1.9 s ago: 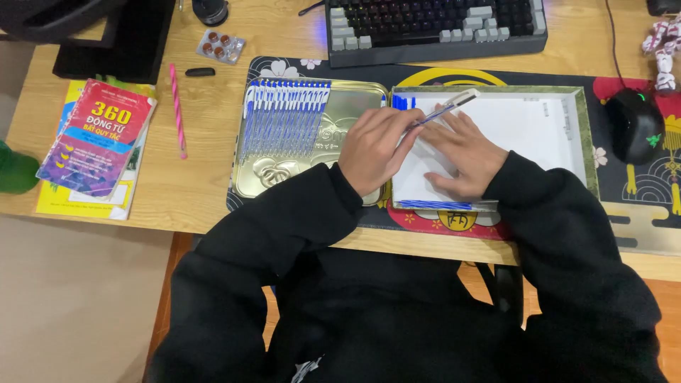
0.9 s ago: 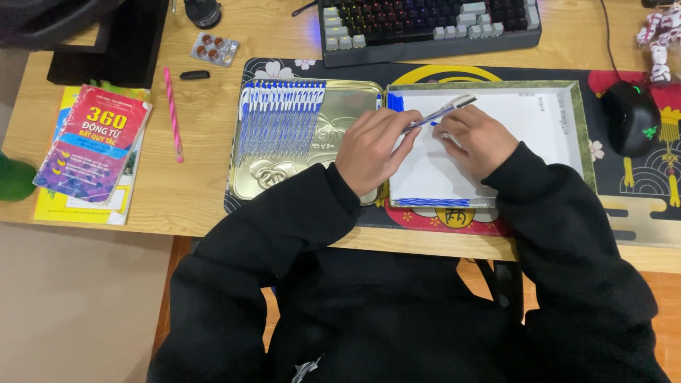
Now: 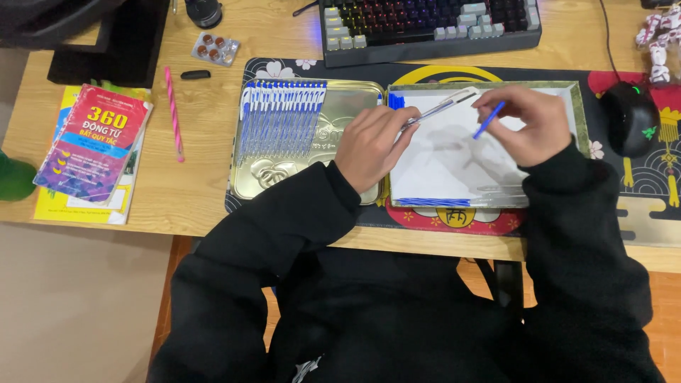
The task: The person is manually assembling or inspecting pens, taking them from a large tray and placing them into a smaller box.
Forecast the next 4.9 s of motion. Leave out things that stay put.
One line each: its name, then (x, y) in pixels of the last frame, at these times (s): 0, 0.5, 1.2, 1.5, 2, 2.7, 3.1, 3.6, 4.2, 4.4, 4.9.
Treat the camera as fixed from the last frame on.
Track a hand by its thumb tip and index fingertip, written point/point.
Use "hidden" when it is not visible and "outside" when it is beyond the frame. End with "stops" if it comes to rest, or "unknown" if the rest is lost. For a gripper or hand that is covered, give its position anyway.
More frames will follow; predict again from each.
clear pen with white clip: (434, 111) (429, 109) (426, 112) (427, 115) (431, 116) (423, 120) (421, 121) (427, 130) (426, 133) (426, 134) (433, 138)
blue pen plunger: (488, 120) (461, 185) (458, 145) (495, 104) (494, 99) (477, 116) (467, 120) (474, 137) (453, 140) (454, 141) (463, 140)
left hand: (415, 127)/(416, 117) (410, 125)/(408, 118) (407, 127)/(411, 119) (409, 129)/(408, 121) (410, 127)/(409, 123) (406, 127)/(406, 120) (404, 128)/(403, 124) (413, 135)/(411, 130) (409, 134)/(410, 132) (410, 134)/(411, 133) (415, 142)/(417, 141)
right hand: (477, 113)/(477, 102) (473, 173)/(469, 153) (460, 152)/(462, 141) (502, 102)/(501, 95) (500, 98)/(497, 90) (477, 122)/(469, 114) (475, 127)/(454, 110) (486, 138)/(446, 124) (465, 147)/(442, 135) (461, 147)/(443, 136) (451, 147)/(444, 134)

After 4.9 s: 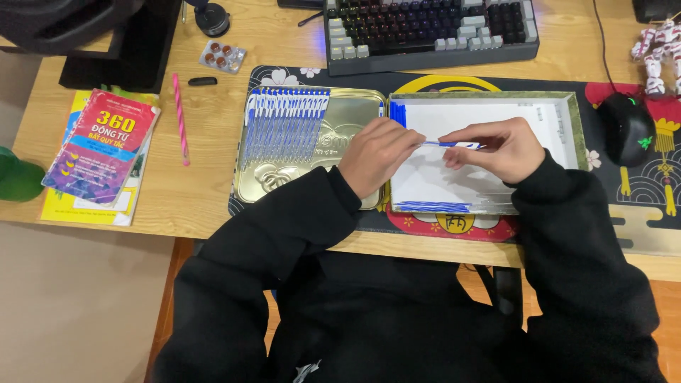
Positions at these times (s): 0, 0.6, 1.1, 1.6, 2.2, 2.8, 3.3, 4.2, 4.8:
clear pen with white clip: (434, 143) (429, 131) (357, 120) (337, 128) (329, 128) stops
blue pen plunger: (463, 145) (451, 109) (367, 88) (343, 93) (332, 92) hidden hidden hidden hidden
left hand: (416, 146)/(418, 146) (419, 146)/(439, 119) (360, 136)/(364, 99) (334, 134)/(338, 108) (323, 129)/(327, 106) (342, 121)/(328, 100) (338, 120)/(322, 102) (323, 119)/(326, 106) (322, 114)/(321, 96)
right hand: (452, 151)/(445, 139) (464, 123)/(459, 88) (463, 127)/(455, 94) (472, 119)/(453, 103) (467, 120)/(446, 117) (463, 124)/(444, 123) (461, 126)/(443, 126) stops

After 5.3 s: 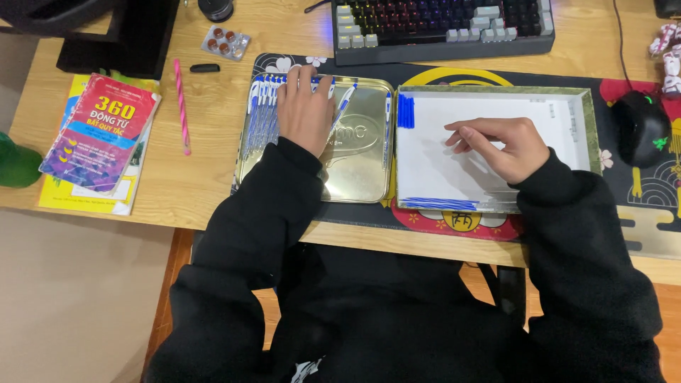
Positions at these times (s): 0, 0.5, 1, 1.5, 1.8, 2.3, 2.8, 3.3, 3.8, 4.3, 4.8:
left hand: (328, 99)/(327, 82) (358, 115)/(358, 105) (355, 107)/(345, 97) (338, 100)/(341, 80) (337, 100)/(333, 75) (336, 103)/(335, 78) (333, 100)/(331, 76) (344, 86)/(328, 65) (376, 117)/(374, 91) (377, 125)/(382, 98) (377, 127)/(382, 107)
right hand: (463, 133)/(449, 133) (463, 129)/(450, 131) (464, 131)/(450, 134) (461, 139)/(448, 137) (461, 139)/(446, 137) (459, 141)/(445, 139) (459, 142)/(445, 141) (461, 146)/(446, 143) (514, 183)/(506, 164) (536, 209)/(527, 193) (547, 208)/(537, 200)

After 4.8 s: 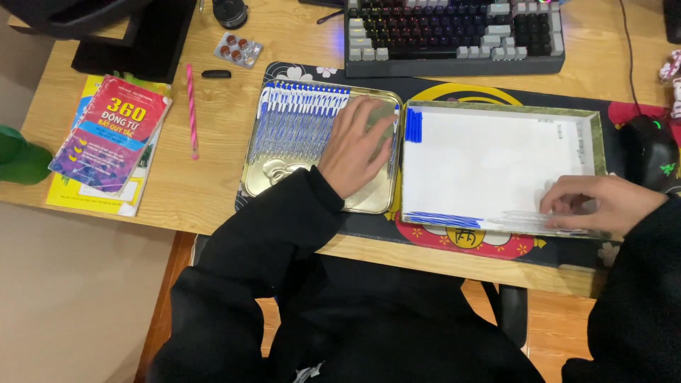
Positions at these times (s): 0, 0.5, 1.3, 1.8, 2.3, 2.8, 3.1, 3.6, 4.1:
clear pen barrel with white clip: hidden hidden hidden (551, 217) (517, 173) (448, 152) (438, 147) (441, 152) (447, 148)
left hand: (386, 139)/(393, 120) (384, 141)/(387, 134) (384, 141)/(388, 134) (385, 141)/(388, 137) (387, 142)/(391, 138) (389, 145)/(401, 131) (400, 144)/(418, 116) (413, 156)/(428, 145) (411, 148)/(422, 137)
right hand: (554, 227)/(544, 218) (558, 228)/(543, 207) (564, 219)/(550, 202) (560, 220)/(550, 210) (534, 186)/(527, 174) (451, 151)/(448, 144) (444, 149)/(441, 143) (449, 151)/(444, 149) (549, 124)/(551, 119)

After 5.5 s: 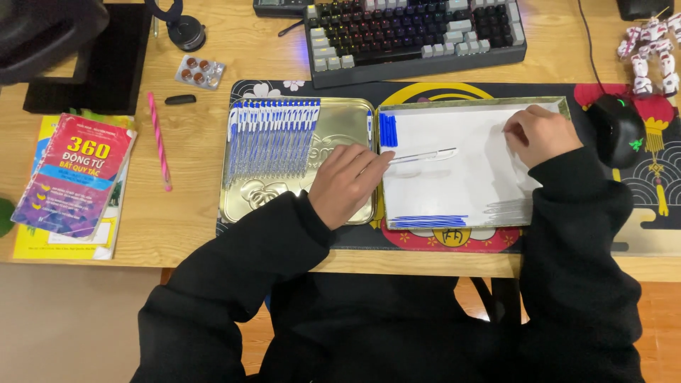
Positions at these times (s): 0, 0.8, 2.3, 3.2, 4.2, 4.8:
clear pen barrel with white clip: (413, 157) (418, 160) (413, 172) (421, 178) (415, 171) (412, 164)
blue ink refill: hidden hidden hidden (424, 222) (447, 192) (520, 149)
left hand: (383, 166)/(390, 154) (389, 171)/(393, 160) (390, 178)/(403, 166) (392, 180)/(407, 168) (389, 176)/(401, 165) (387, 172)/(391, 163)
right hand: (510, 132)/(511, 131) (473, 145)/(483, 142) (411, 226)/(413, 213) (411, 220)/(415, 215) (438, 187)/(427, 170) (502, 149)/(476, 148)

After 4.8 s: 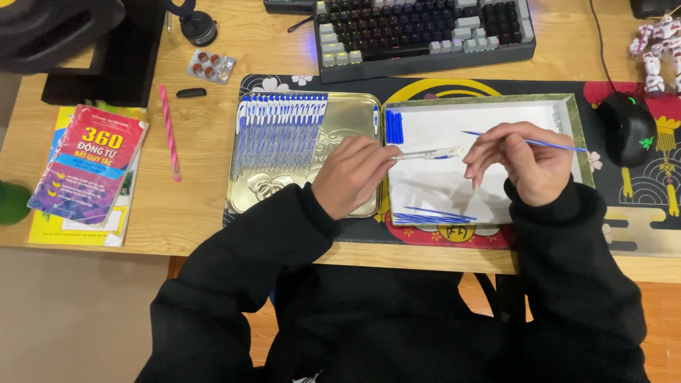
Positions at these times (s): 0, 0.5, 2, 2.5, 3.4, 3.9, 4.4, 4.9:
blue ink refill: (525, 140) (537, 138) (417, 158) (418, 160) (418, 161) (418, 161) (417, 160) (411, 146)
blue pen plunger: hidden hidden (397, 126) (399, 120) (417, 120) (414, 118) (426, 138) (433, 135)
right hand: (506, 140)/(481, 140) (517, 138)/(490, 148) (407, 180)/(399, 139) (404, 172)/(395, 134) (416, 162)/(406, 129) (420, 157)/(404, 126) (429, 141)/(433, 133) (448, 145)/(449, 136)

